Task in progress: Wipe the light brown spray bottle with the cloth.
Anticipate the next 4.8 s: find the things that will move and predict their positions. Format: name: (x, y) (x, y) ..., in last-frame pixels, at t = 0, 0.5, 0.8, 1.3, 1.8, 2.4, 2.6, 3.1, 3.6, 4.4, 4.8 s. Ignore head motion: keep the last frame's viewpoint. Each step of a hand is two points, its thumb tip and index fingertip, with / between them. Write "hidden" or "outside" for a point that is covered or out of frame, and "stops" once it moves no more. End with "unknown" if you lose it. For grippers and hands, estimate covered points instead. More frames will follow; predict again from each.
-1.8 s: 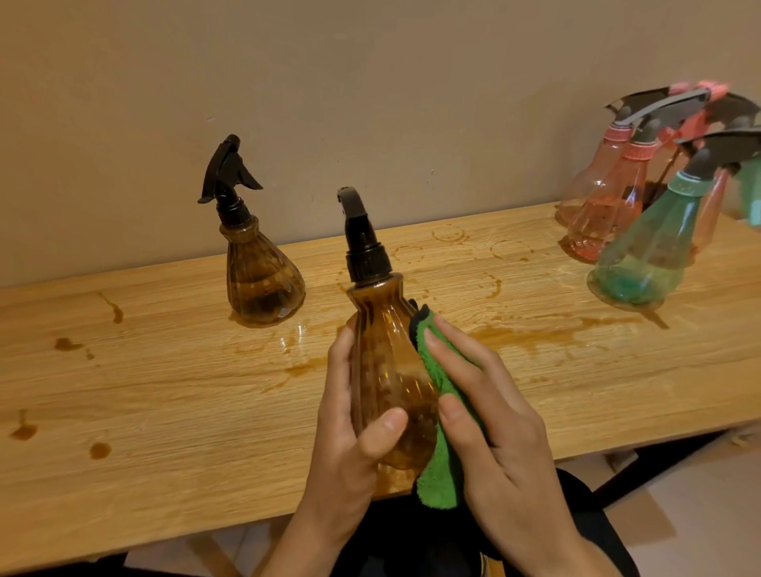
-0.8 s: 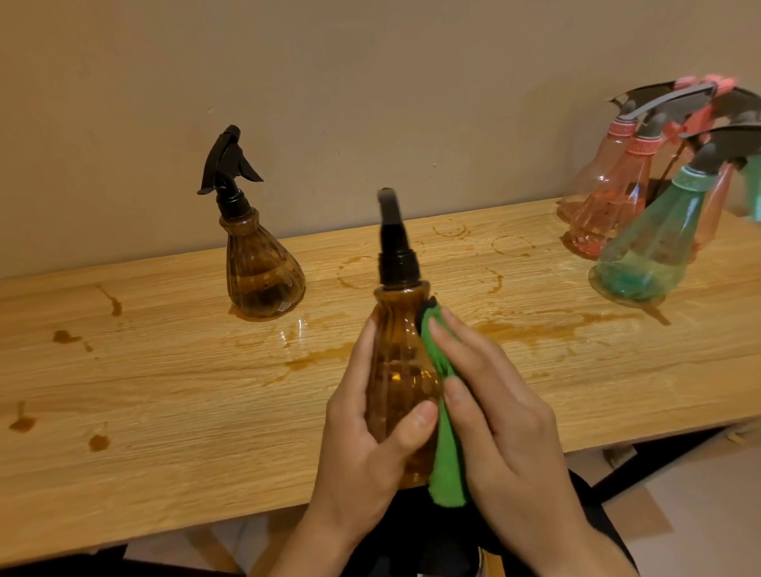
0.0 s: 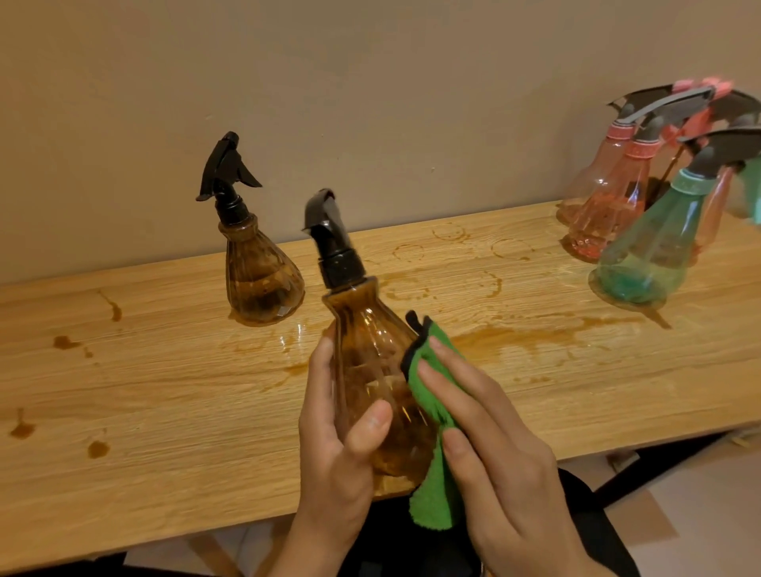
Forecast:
light brown spray bottle: (371, 363) (387, 354) (390, 350) (373, 348) (371, 348) (381, 350) (393, 352) (387, 351) (378, 349) (385, 340) (400, 364)
green cloth with black trim: (434, 419) (450, 398) (438, 396) (415, 390) (413, 388) (433, 383) (429, 389) (440, 386) (430, 398) (445, 408) (434, 415)
left hand: (405, 401)/(366, 322) (418, 389)/(366, 305) (423, 387)/(373, 306) (390, 374)/(360, 306) (392, 376)/(364, 310) (407, 385)/(375, 312) (410, 385)/(383, 314) (392, 384)/(377, 314) (378, 385)/(367, 315) (402, 371)/(367, 299) (430, 392)/(424, 327)
right hand: (447, 414)/(417, 356) (435, 378)/(425, 308) (430, 404)/(429, 324) (405, 387)/(398, 317) (415, 383)/(388, 324) (437, 398)/(392, 359) (427, 366)/(403, 305) (416, 373)/(417, 292) (410, 379)/(402, 306) (453, 391)/(437, 316) (436, 387)/(421, 319)

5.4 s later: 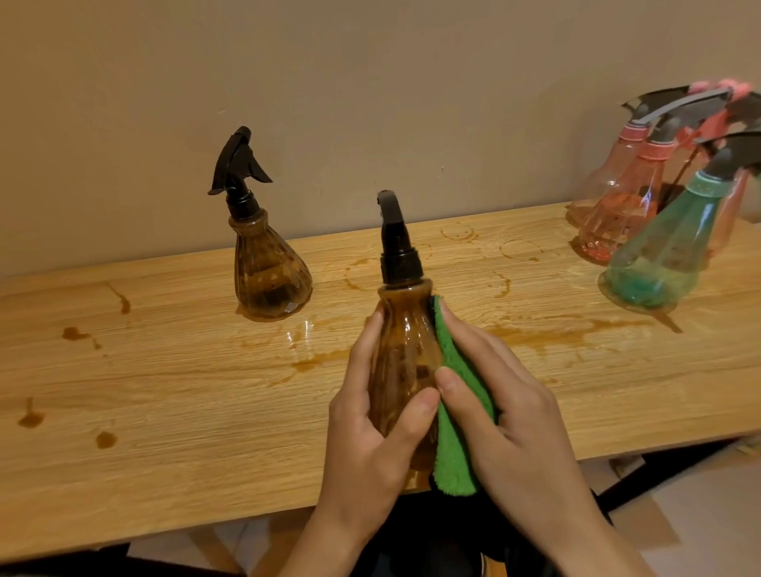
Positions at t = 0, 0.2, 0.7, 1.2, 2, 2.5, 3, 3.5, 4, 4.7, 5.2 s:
light brown spray bottle: (404, 357) (398, 355) (397, 355) (384, 356) (401, 360) (405, 363) (396, 360) (421, 351) (413, 361) (391, 355) (388, 354)
green cloth with black trim: (457, 399) (451, 417) (447, 420) (441, 419) (448, 400) (452, 405) (448, 413) (475, 402) (460, 401) (440, 404) (439, 410)
left hand: (435, 389)/(396, 303) (420, 379)/(388, 303) (415, 387)/(393, 310) (400, 383)/(372, 311) (414, 382)/(394, 310) (428, 388)/(406, 309) (407, 384)/(387, 311) (440, 379)/(397, 308) (432, 392)/(407, 305) (408, 383)/(380, 305) (402, 380)/(383, 303)
right hand: (442, 367)/(439, 298) (435, 422)/(437, 334) (447, 430)/(431, 353) (437, 430)/(423, 355) (440, 361)/(433, 297) (445, 372)/(432, 301) (434, 390)/(421, 322) (472, 377)/(463, 319) (448, 371)/(437, 301) (417, 391)/(421, 310) (417, 419)/(415, 334)

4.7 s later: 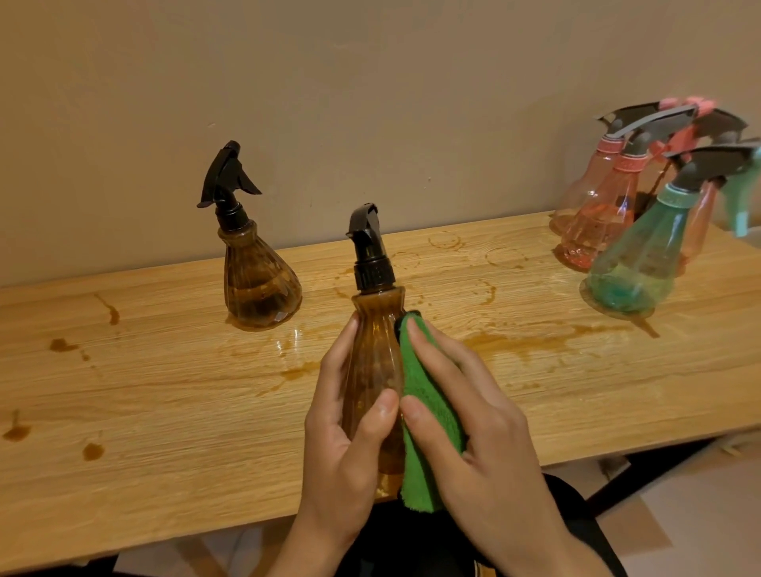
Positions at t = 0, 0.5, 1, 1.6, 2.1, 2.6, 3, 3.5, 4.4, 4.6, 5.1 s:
light brown spray bottle: (377, 363) (374, 362) (380, 363) (380, 364) (375, 363) (375, 364) (384, 368) (405, 358) (375, 361) (389, 366) (385, 366)
green cloth with black trim: (423, 410) (422, 415) (421, 408) (430, 413) (429, 409) (418, 403) (429, 418) (453, 413) (422, 420) (430, 400) (431, 401)
left hand: (393, 390)/(366, 314) (387, 387)/(368, 312) (395, 388)/(381, 317) (388, 392)/(366, 318) (376, 392)/(358, 319) (396, 388)/(381, 316) (392, 396)/(375, 321) (415, 390)/(373, 311) (383, 386)/(360, 315) (405, 393)/(384, 316) (398, 390)/(380, 318)
right hand: (401, 397)/(405, 319) (401, 425)/(399, 342) (411, 387)/(400, 317) (420, 389)/(413, 321) (413, 373)/(397, 314) (408, 388)/(392, 323) (418, 380)/(408, 320) (438, 383)/(444, 320) (417, 410)/(406, 343) (427, 362)/(419, 297) (426, 360)/(413, 306)

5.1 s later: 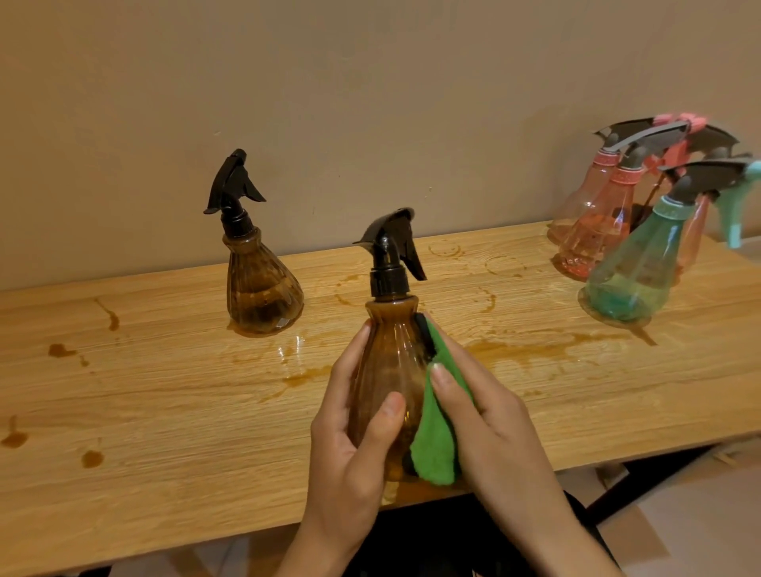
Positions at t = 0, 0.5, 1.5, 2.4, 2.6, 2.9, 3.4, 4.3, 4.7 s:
light brown spray bottle: (391, 372) (389, 377) (377, 365) (402, 357) (389, 368) (408, 381) (393, 377) (387, 376) (380, 371)
green cloth with black trim: (436, 407) (424, 418) (433, 430) (450, 415) (436, 428) (450, 418) (431, 431) (433, 441) (428, 426)
left hand: (404, 395)/(386, 324) (399, 392)/(379, 322) (378, 384)/(353, 318) (426, 405)/(377, 320) (420, 403)/(377, 325) (432, 416)/(393, 329) (414, 401)/(382, 320) (398, 399)/(375, 323) (395, 398)/(367, 324)
right hand: (432, 367)/(418, 313) (422, 384)/(415, 319) (423, 428)/(412, 360) (444, 399)/(440, 328) (422, 437)/(416, 365) (450, 375)/(436, 318) (430, 394)/(422, 328) (418, 447)/(417, 361) (419, 423)/(408, 351)

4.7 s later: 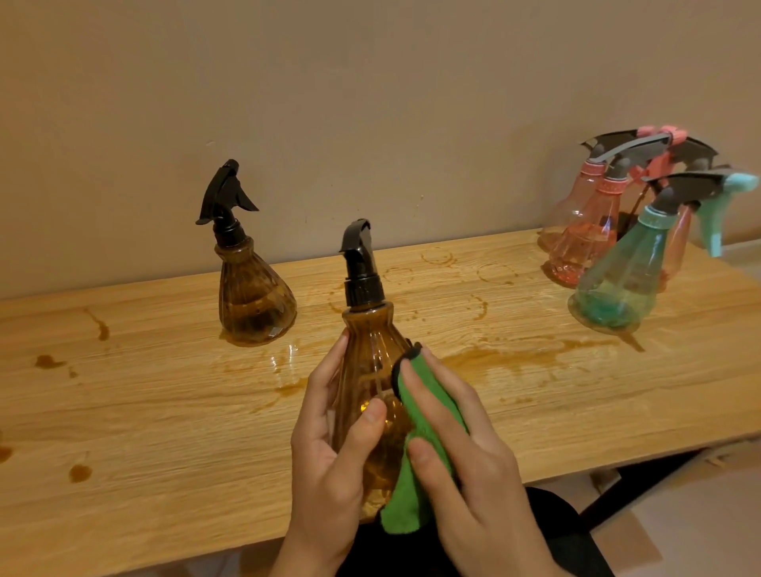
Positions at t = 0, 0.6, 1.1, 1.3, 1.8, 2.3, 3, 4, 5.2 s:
light brown spray bottle: (372, 381) (376, 381) (390, 370) (381, 376) (376, 375) (370, 376) (396, 388) (378, 374) (381, 383)
green cloth with black trim: (420, 435) (434, 456) (446, 431) (432, 424) (426, 445) (420, 443) (437, 427) (430, 440) (417, 433)
left hand: (387, 408)/(359, 334) (371, 402)/(351, 332) (392, 413)/(361, 325) (413, 418)/(366, 328) (384, 403)/(357, 328) (378, 404)/(354, 330) (411, 418)/(389, 335) (374, 399)/(354, 328) (396, 402)/(379, 330)
right hand: (411, 433)/(400, 361) (429, 453)/(415, 382) (444, 421)/(426, 357) (422, 415)/(412, 345) (414, 446)/(403, 375) (408, 451)/(399, 372) (422, 383)/(423, 313) (427, 416)/(426, 347) (418, 397)/(410, 321)

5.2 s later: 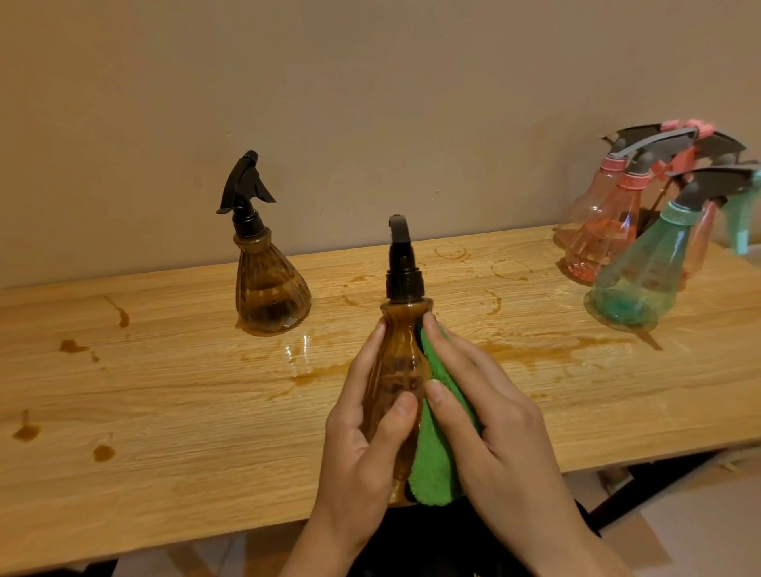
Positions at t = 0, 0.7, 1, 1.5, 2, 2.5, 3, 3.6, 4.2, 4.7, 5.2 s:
light brown spray bottle: (398, 372) (386, 372) (401, 378) (395, 374) (404, 368) (409, 377) (414, 383) (382, 371) (391, 375) (382, 370) (386, 370)
green cloth with black trim: (435, 422) (430, 432) (437, 418) (431, 422) (456, 433) (444, 420) (454, 419) (419, 417) (434, 427) (426, 421) (436, 434)
left hand: (414, 392)/(397, 320) (393, 391)/(375, 322) (412, 396)/(395, 325) (405, 389)/(388, 321) (410, 399)/(381, 322) (431, 398)/(412, 324) (423, 400)/(406, 331) (396, 390)/(377, 330) (396, 387)/(394, 329) (384, 385)/(367, 331) (377, 385)/(367, 331)
right hand: (437, 387)/(429, 311) (417, 428)/(418, 348) (432, 374)/(438, 302) (424, 386)/(428, 311) (469, 414)/(449, 336) (442, 382)/(441, 308) (454, 372)/(443, 316) (414, 377)/(407, 314) (427, 424)/(408, 354) (421, 412)/(414, 331) (439, 435)/(423, 366)

